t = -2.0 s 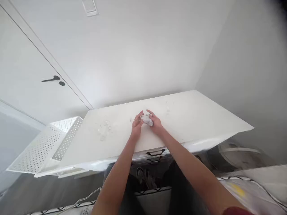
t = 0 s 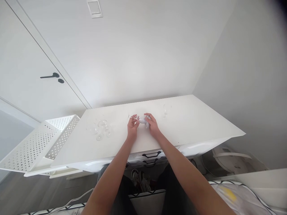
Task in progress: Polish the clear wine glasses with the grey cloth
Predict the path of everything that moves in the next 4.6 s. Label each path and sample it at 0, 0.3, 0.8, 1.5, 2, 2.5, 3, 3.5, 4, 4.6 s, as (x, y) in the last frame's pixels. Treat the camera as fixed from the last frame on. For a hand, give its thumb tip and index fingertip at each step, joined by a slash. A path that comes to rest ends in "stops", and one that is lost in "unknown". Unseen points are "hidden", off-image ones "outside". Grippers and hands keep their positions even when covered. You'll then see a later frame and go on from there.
grey cloth: (144, 121) (151, 118) (155, 118) (146, 115) (145, 118) (144, 117) (144, 117) (137, 117) (141, 119) (144, 118)
clear wine glass: (138, 119) (142, 122) (147, 126) (143, 122) (144, 122) (144, 121) (143, 122) (139, 121) (141, 122) (143, 121)
left hand: (140, 121)/(138, 117) (143, 123)/(142, 119) (148, 130)/(148, 128) (142, 122)/(145, 126) (144, 123)/(147, 129) (145, 123)/(146, 129) (148, 126)/(145, 131) (146, 126)/(145, 127) (143, 129)/(142, 125) (144, 126)/(145, 127)
right hand: (147, 117)/(145, 115) (152, 115)/(153, 113) (156, 113)/(156, 112) (150, 115)/(147, 116) (151, 113)/(144, 114) (148, 117)/(144, 114) (139, 118)/(142, 116) (136, 120)/(136, 112) (145, 112)/(141, 116) (140, 112)/(141, 114)

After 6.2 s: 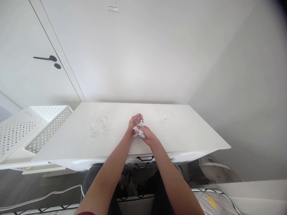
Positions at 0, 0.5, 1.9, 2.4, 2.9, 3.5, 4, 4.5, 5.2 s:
grey cloth: (140, 131) (135, 135) (147, 125) (143, 132) (148, 124) stops
left hand: (138, 115)/(140, 115) (131, 116)/(135, 116) (135, 116)/(133, 114) (133, 117)/(133, 116) (133, 117)/(132, 116) (137, 117)/(135, 116) stops
right hand: (136, 126)/(137, 129) (132, 128)/(134, 132) (147, 119)/(147, 123) (143, 124)/(143, 127) (145, 122)/(145, 124) stops

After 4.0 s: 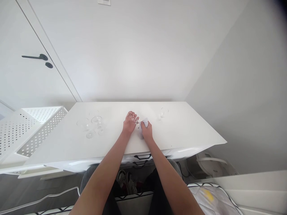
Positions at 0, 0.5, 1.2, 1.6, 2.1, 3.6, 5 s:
grey cloth: (144, 124) (144, 124) (144, 124) (147, 125) (135, 126) (161, 127) (171, 119)
clear wine glass: (135, 121) (135, 121) (137, 120) (140, 121) (141, 120) (165, 122) (169, 116)
left hand: (132, 116)/(131, 115) (133, 116)/(131, 115) (130, 117)/(130, 114) (128, 116)/(128, 114) (130, 117)/(128, 114) (129, 111)/(130, 121) (124, 118)/(126, 123)
right hand: (142, 122)/(142, 124) (142, 122)/(142, 124) (142, 121)/(142, 123) (147, 122)/(145, 121) (134, 127)/(136, 118) (158, 125)/(156, 124) (166, 120)/(169, 119)

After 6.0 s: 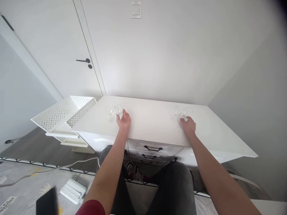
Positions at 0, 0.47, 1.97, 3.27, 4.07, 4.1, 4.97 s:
grey cloth: (184, 119) (184, 119) (151, 117) (153, 112) stops
clear wine glass: (119, 112) (132, 110) (144, 111) (149, 108) stops
left hand: (115, 112)/(123, 111) (127, 110)/(133, 112) (144, 110)/(144, 111) (149, 107)/(150, 105) stops
right hand: (180, 119)/(184, 118) (180, 119)/(184, 118) (152, 116)/(151, 113) (154, 113)/(156, 108) (154, 112)/(155, 107) (154, 112)/(155, 107) (156, 111)/(157, 107)

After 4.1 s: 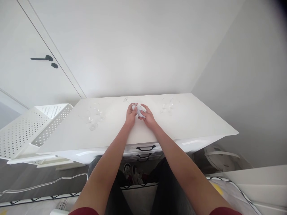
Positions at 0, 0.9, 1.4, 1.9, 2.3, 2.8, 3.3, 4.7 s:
grey cloth: (140, 110) (141, 109) (141, 110) (150, 109) (150, 107) (152, 103) (142, 111) (151, 109)
clear wine glass: (135, 107) (135, 107) (136, 108) (141, 109) (143, 113) (134, 105) (133, 106) (148, 112)
left hand: (136, 106)/(137, 103) (136, 106)/(136, 102) (135, 106)/(136, 104) (139, 109)/(143, 105) (143, 116)/(144, 112) (137, 112)/(136, 108) (139, 108)/(136, 108) (146, 114)/(146, 117)
right hand: (141, 111)/(141, 105) (143, 109)/(144, 104) (143, 110)/(142, 105) (151, 106)/(152, 104) (154, 104)/(153, 103) (155, 104)/(153, 106) (143, 110)/(144, 107) (148, 106)/(152, 103)

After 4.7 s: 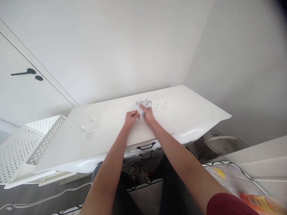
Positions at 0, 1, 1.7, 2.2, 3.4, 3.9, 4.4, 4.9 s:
grey cloth: (144, 107) (140, 108) (134, 115) (133, 115) (133, 118) stops
clear wine glass: (141, 111) (136, 110) (131, 112) stops
left hand: (140, 113)/(141, 117) (137, 114)/(136, 111) (125, 105)/(131, 107) (122, 106)/(129, 106) stops
right hand: (141, 106)/(144, 102) (136, 108)/(137, 104) (130, 118)/(130, 113) (133, 119)/(134, 113) (130, 117)/(137, 115) stops

